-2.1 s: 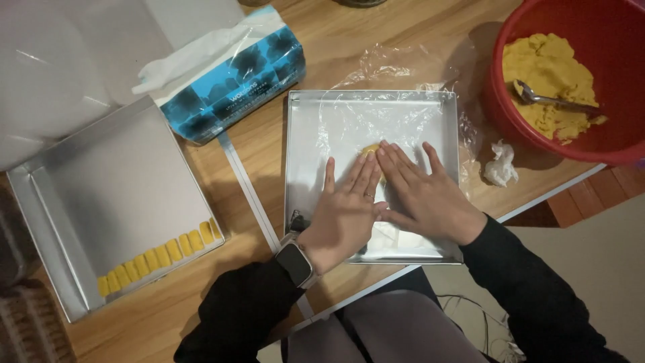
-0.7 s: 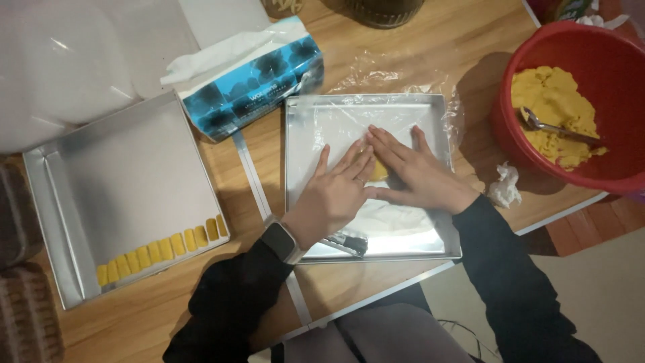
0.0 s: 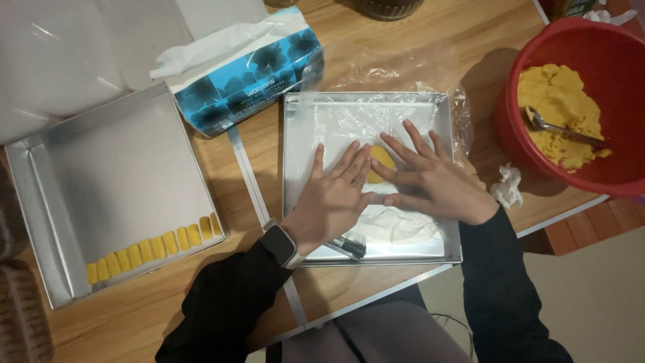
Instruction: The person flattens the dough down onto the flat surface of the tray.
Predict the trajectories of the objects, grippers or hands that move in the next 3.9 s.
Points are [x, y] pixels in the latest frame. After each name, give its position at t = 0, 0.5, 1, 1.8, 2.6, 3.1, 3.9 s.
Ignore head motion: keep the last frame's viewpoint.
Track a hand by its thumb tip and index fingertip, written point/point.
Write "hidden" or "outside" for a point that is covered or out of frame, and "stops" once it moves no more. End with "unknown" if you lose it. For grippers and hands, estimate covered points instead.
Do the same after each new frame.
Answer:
right hand: [382, 205]/[370, 170] [385, 197]/[369, 167] [376, 192]/[364, 158] [373, 201]/[360, 164] [372, 193]/[381, 137] [378, 210]/[369, 159] [398, 218]/[378, 183]

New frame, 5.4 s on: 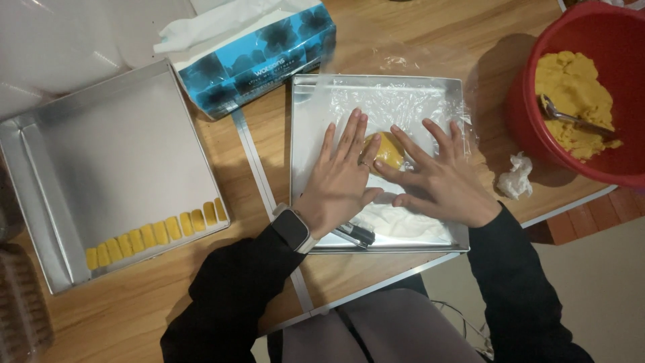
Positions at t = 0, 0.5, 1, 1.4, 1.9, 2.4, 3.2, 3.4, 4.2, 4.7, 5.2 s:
left hand: [384, 189]/[380, 136] [384, 188]/[380, 135] [383, 189]/[379, 135] [384, 189]/[380, 134] [389, 159]/[376, 112] [390, 160]/[372, 133] [389, 159]/[373, 135] [389, 160]/[370, 132] [386, 157]/[367, 127] [391, 161]/[377, 127] [401, 184]/[387, 144]
right hand: [390, 206]/[376, 172] [383, 205]/[378, 145] [383, 209]/[401, 140] [387, 201]/[382, 148] [379, 192]/[383, 131] [379, 204]/[373, 146] [378, 215]/[364, 175] [392, 188]/[384, 150] [378, 211]/[367, 156] [382, 215]/[367, 174] [386, 188]/[389, 136]

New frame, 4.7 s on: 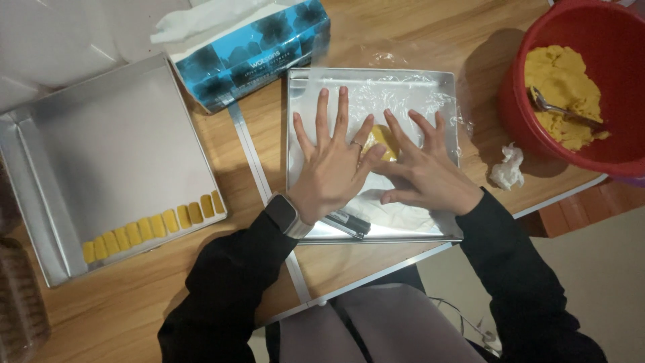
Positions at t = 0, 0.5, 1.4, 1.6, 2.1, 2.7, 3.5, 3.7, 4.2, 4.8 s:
left hand: [386, 147]/[372, 117] [396, 171]/[382, 133] [398, 172]/[376, 125] [399, 175]/[373, 127] [401, 179]/[379, 134] [390, 157]/[383, 132] [390, 162]/[366, 126] [393, 166]/[367, 125] [401, 182]/[387, 140] [389, 159]/[374, 133]
right hand: [378, 204]/[363, 164] [382, 177]/[384, 125] [376, 192]/[370, 137] [375, 189]/[370, 135] [376, 181]/[384, 121] [375, 192]/[386, 129] [373, 189]/[370, 136] [373, 189]/[372, 132] [373, 184]/[382, 119] [373, 188]/[386, 120]

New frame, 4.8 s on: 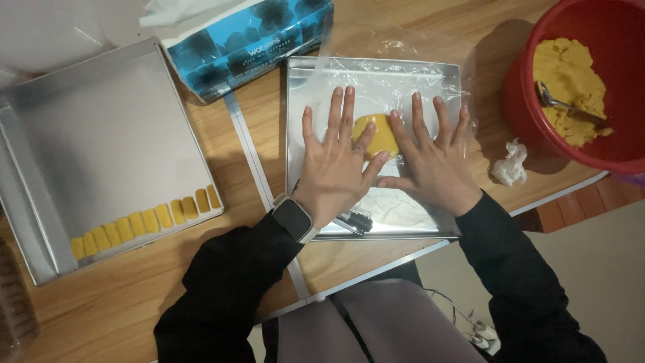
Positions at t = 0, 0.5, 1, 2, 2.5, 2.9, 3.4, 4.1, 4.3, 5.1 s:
left hand: [391, 154]/[375, 126] [394, 162]/[371, 122] [394, 161]/[373, 121] [388, 143]/[375, 118] [389, 142]/[376, 119] [391, 144]/[373, 118] [401, 165]/[396, 122] [393, 153]/[377, 121] [396, 153]/[372, 117] [400, 163]/[372, 118]
right hand: [373, 183]/[388, 113] [374, 190]/[373, 127] [379, 183]/[393, 116] [381, 201]/[368, 152] [383, 204]/[365, 160] [379, 190]/[374, 145] [384, 179]/[390, 121] [385, 179]/[396, 119] [386, 177]/[399, 118] [380, 178]/[385, 115]

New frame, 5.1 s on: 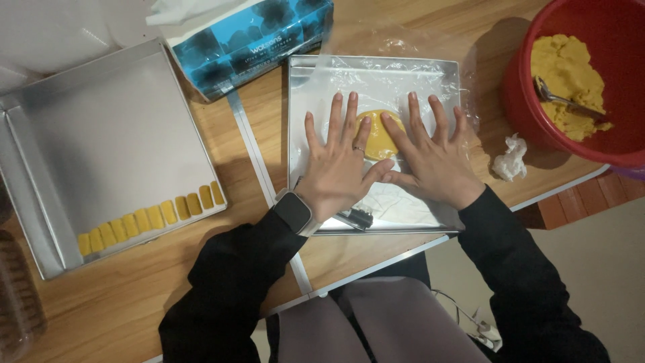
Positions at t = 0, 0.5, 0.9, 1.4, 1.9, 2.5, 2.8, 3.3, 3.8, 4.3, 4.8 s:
left hand: [395, 161]/[368, 118] [396, 165]/[390, 136] [390, 151]/[379, 124] [392, 153]/[367, 118] [386, 153]/[365, 118] [389, 155]/[365, 118] [389, 154]/[366, 119] [392, 156]/[384, 118] [396, 156]/[377, 122] [395, 148]/[372, 116] [391, 145]/[368, 118]
right hand: [376, 178]/[381, 115] [375, 180]/[392, 112] [376, 180]/[393, 113] [376, 183]/[371, 129] [369, 171]/[369, 114] [372, 175]/[394, 111] [380, 179]/[401, 118] [413, 174]/[399, 118] [391, 205]/[379, 144] [390, 177]/[382, 122] [378, 200]/[371, 144]

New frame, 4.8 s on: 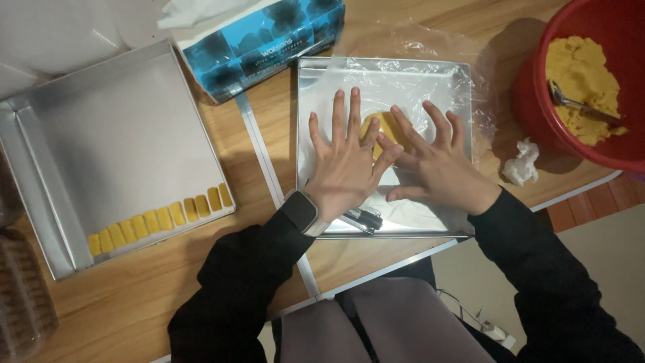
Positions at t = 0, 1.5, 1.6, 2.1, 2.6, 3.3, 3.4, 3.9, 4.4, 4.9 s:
left hand: [401, 149]/[376, 120] [405, 155]/[380, 119] [404, 157]/[381, 120] [405, 156]/[381, 119] [407, 157]/[380, 120] [406, 157]/[382, 123] [411, 162]/[390, 125] [406, 152]/[394, 129] [400, 145]/[380, 115] [403, 149]/[368, 115]
right hand: [385, 203]/[378, 146] [396, 172]/[389, 129] [397, 169]/[393, 128] [397, 166]/[406, 115] [390, 182]/[384, 133] [394, 170]/[403, 117] [394, 170]/[404, 118] [394, 174]/[406, 117] stops

